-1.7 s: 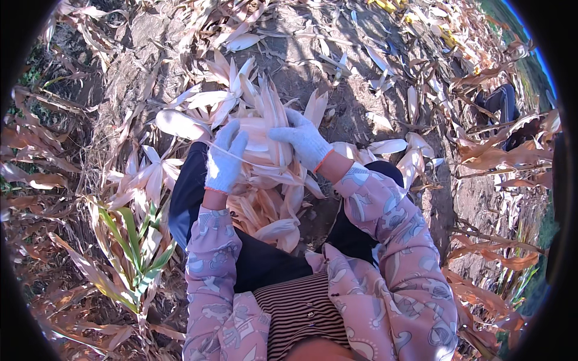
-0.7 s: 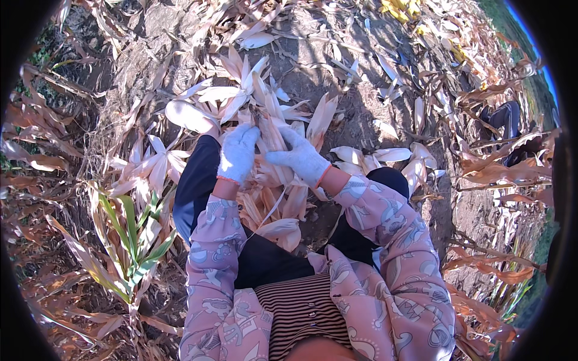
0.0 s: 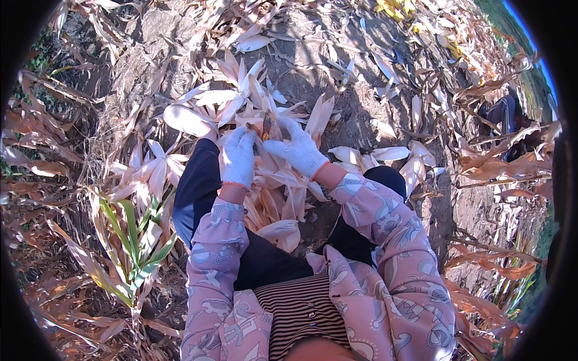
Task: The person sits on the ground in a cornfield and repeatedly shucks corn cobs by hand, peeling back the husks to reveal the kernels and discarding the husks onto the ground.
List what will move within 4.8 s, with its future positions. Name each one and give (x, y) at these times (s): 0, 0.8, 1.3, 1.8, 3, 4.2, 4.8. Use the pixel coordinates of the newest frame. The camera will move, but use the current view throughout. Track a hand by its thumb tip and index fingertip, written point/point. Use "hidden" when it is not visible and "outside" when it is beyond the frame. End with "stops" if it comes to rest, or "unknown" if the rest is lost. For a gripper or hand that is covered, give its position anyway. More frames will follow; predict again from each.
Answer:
yellow corn cob: (271, 134) (285, 141) (322, 100) (271, 131) (264, 147) (289, 138) (279, 144)
left hand: (252, 133)/(257, 135) (245, 132)/(251, 121) (243, 139)/(241, 128) (265, 140)/(251, 123) (248, 128)/(246, 128) (243, 132)/(252, 129) (273, 145)/(262, 137)
right hand: (268, 145)/(276, 121) (288, 123)/(281, 124) (304, 97)/(301, 99) (270, 152)/(280, 131) (268, 168)/(279, 142) (285, 126)/(285, 124) (273, 158)/(277, 133)

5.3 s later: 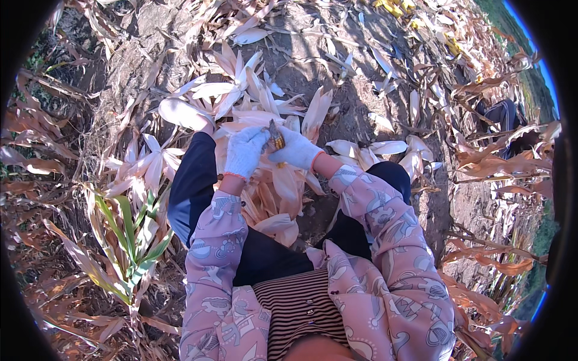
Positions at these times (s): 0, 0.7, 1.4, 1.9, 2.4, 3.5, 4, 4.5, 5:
yellow corn cob: (277, 140) (302, 110) (281, 125) (287, 120) (288, 116) (396, 45) hidden hidden hidden
left hand: (267, 134)/(267, 130) (245, 122)/(253, 126) (286, 147)/(265, 115) (297, 150)/(289, 140) (291, 154)/(286, 147) (284, 187)/(288, 172) (280, 183)/(284, 173) (275, 174)/(270, 173) (277, 184)/(274, 180)
right hand: (270, 157)/(271, 139) (306, 96)/(310, 96) (277, 124)/(291, 101) (286, 115)/(304, 96) (273, 128)/(288, 102) (400, 55)/(399, 57) (405, 158)/(404, 154) (352, 230)/(351, 228) (370, 197)/(370, 195)

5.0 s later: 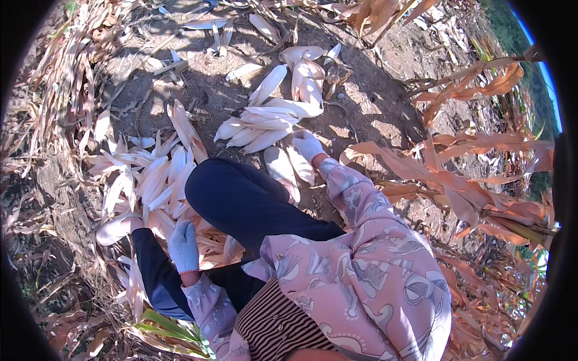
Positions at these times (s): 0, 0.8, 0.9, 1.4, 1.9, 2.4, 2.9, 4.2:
corn ear in pale husk: (269, 116) (269, 116) (269, 116) (272, 117) (266, 122) (156, 88) (147, 197) (168, 157)
left hand: (191, 226)/(189, 223) (192, 227)/(189, 224) (192, 227)/(189, 223) (201, 227)/(197, 221) (201, 231)/(197, 226) (166, 216)/(150, 202) (150, 213)/(149, 202) (141, 215)/(144, 205)
right hand: (294, 141)/(294, 137) (268, 97)/(269, 90) (293, 95)/(294, 90) (292, 124)/(293, 104) (278, 131)/(279, 118) (159, 127)/(152, 121) (142, 195)/(145, 194) (149, 139)/(150, 142)

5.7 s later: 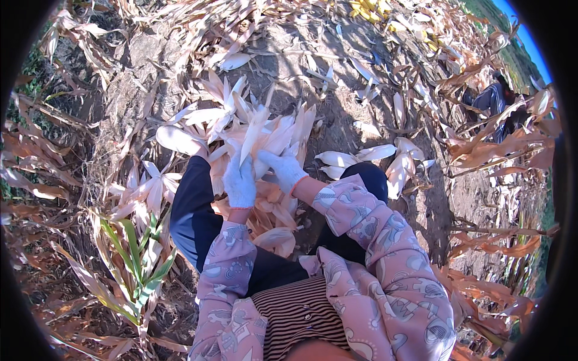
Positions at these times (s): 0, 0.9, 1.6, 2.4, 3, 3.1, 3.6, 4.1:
corn ear in pale husk: (274, 146) (263, 154) (255, 147) (265, 145) (275, 121) (282, 120) (261, 161) (259, 156)
pale corn husk leaf: hidden hidden hidden (207, 159) (236, 157) (238, 153) hidden hidden
left hand: (247, 157)/(242, 149) (251, 156)/(253, 150) (245, 156)/(243, 149) (224, 156)/(235, 141) (233, 165)/(247, 158) (234, 156)/(233, 150) (248, 155)/(257, 152) (244, 155)/(255, 154)
right hand: (262, 152)/(267, 145) (264, 148)/(255, 139) (264, 144)/(260, 146) (258, 152)/(253, 153) (275, 132)/(266, 131) (281, 132)/(274, 127) (265, 174)/(256, 145) (262, 175)/(260, 147)

